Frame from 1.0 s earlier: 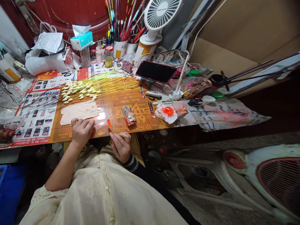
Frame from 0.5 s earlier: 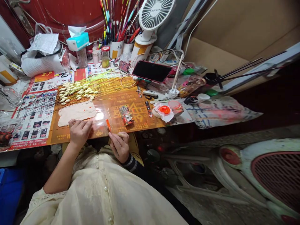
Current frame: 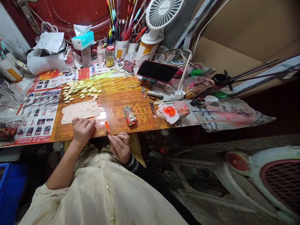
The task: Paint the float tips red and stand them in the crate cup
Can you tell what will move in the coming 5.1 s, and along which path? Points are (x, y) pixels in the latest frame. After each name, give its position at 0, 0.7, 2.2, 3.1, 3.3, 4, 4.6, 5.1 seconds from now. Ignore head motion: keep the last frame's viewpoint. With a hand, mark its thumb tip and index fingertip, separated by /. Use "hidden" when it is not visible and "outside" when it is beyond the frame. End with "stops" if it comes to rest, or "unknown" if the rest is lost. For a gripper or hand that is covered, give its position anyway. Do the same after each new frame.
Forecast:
paintbrush with red-orange tip: (111, 134) (108, 133) (103, 135) (97, 136) (96, 136) (98, 137) (96, 136) (95, 138)
thin fishing float with cream body: (90, 127) (90, 126) (84, 127) (77, 129) (77, 129) (76, 129) stops
left hand: (94, 123)/(95, 122) (94, 124)/(96, 122) (89, 126)/(91, 122) (83, 128)/(85, 124) stops
right hand: (112, 142)/(109, 136) (110, 141)/(106, 134) (105, 143)/(100, 136) (100, 144)/(94, 137) (99, 144)/(94, 137) (100, 145)/(95, 139) (99, 144)/(95, 137) (98, 145)/(93, 139)

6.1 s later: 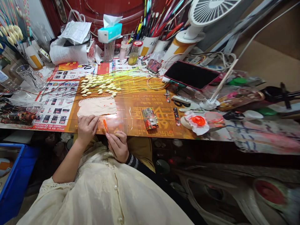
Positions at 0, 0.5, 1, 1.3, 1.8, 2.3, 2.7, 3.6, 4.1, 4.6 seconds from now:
paintbrush with red-orange tip: (107, 133) (104, 133) (103, 133) (102, 133) (102, 133) (103, 133) (105, 136) (108, 146) (106, 147) (105, 142)
thin fishing float with cream body: (89, 121) (86, 123) (86, 122) (86, 122) (86, 122) (86, 122) (87, 124) outside outside outside
left hand: (97, 122)/(100, 117) (95, 123)/(97, 117) (95, 123)/(96, 117) (95, 123)/(97, 116) (95, 123)/(96, 117) (95, 123)/(96, 116) (96, 124)/(99, 117) outside outside (5, 163)/(5, 167)
right hand: (109, 141)/(106, 134) (107, 142)/(102, 135) (105, 141)/(100, 134) (105, 141)/(100, 134) (105, 141)/(101, 134) (106, 142)/(102, 135) (108, 144)/(104, 137) (109, 146)/(104, 147) (107, 147)/(102, 149) (108, 147)/(104, 145)

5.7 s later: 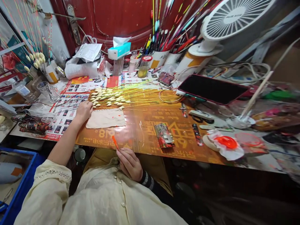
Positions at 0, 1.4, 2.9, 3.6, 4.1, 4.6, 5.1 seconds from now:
paintbrush with red-orange tip: (118, 149) (144, 140) (143, 131) (278, 160) (292, 151) (291, 155) outside
thin fishing float with cream body: (104, 105) (119, 133) (114, 128) (113, 128) (114, 128) stops
left hand: (92, 107)/(92, 108) (71, 134)/(78, 130) (116, 135)/(123, 129) (133, 132)/(136, 127) (134, 131)/(136, 127) stops
right hand: (122, 159)/(118, 153) (138, 146)/(142, 136) (139, 143)/(144, 131) (279, 170)/(274, 156) (281, 144)/(257, 141) (286, 151)/(262, 145) outside/(288, 150)

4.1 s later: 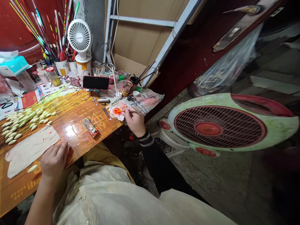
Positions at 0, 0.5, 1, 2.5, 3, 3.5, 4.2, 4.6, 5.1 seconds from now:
paintbrush with red-orange tip: (130, 111) (131, 113) (137, 112) hidden hidden (102, 136) (108, 134) (101, 143) (97, 142)
right hand: (126, 110)/(123, 112) (129, 113)/(124, 113) (137, 109)/(130, 111) unknown

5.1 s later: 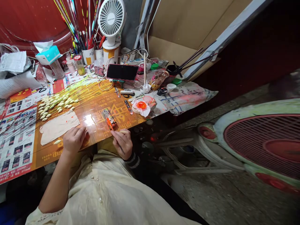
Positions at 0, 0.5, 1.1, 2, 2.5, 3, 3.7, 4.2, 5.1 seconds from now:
paintbrush with red-orange tip: (113, 131) (113, 131) (112, 134) (105, 135) (107, 135) (103, 138) (101, 138) (101, 141) (96, 141)
left hand: (86, 132)/(86, 129) (85, 132)/(86, 129) (86, 132)/(86, 129) (86, 132)/(86, 131) (86, 132)/(86, 130) (86, 132)/(87, 130) (86, 133)/(87, 130) (83, 135)/(83, 132) (71, 142)/(72, 137)
right hand: (115, 139)/(112, 131) (114, 139)/(112, 131) (114, 142)/(111, 135) (108, 143)/(105, 136) (110, 143)/(106, 135) (106, 146)/(101, 140) (105, 146)/(100, 139) (105, 149)/(100, 143) (100, 150)/(94, 143)

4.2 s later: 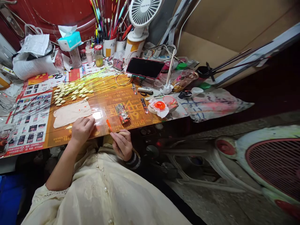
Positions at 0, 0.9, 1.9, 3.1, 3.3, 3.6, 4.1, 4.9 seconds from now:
paintbrush with red-orange tip: (112, 133) (107, 132) (101, 134) (97, 136) (96, 136) (97, 136) (95, 138) (91, 137)
thin fishing float with cream body: (80, 126) (80, 129) (79, 129) (77, 130) (77, 130) (77, 130) (74, 131) (71, 131)
left hand: (94, 124)/(95, 121) (82, 128)/(84, 124) (81, 128)/(83, 125) (82, 128)/(83, 125) (82, 128)/(83, 125) (81, 128)/(83, 125) (78, 129)/(80, 125) (75, 131)/(77, 126)
right hand: (114, 141)/(111, 134) (109, 140)/(105, 133) (105, 141)/(99, 135) (100, 143)/(94, 137) (99, 143)/(94, 136) (99, 144)/(95, 136) (99, 145)/(94, 139) (93, 146)/(90, 139)

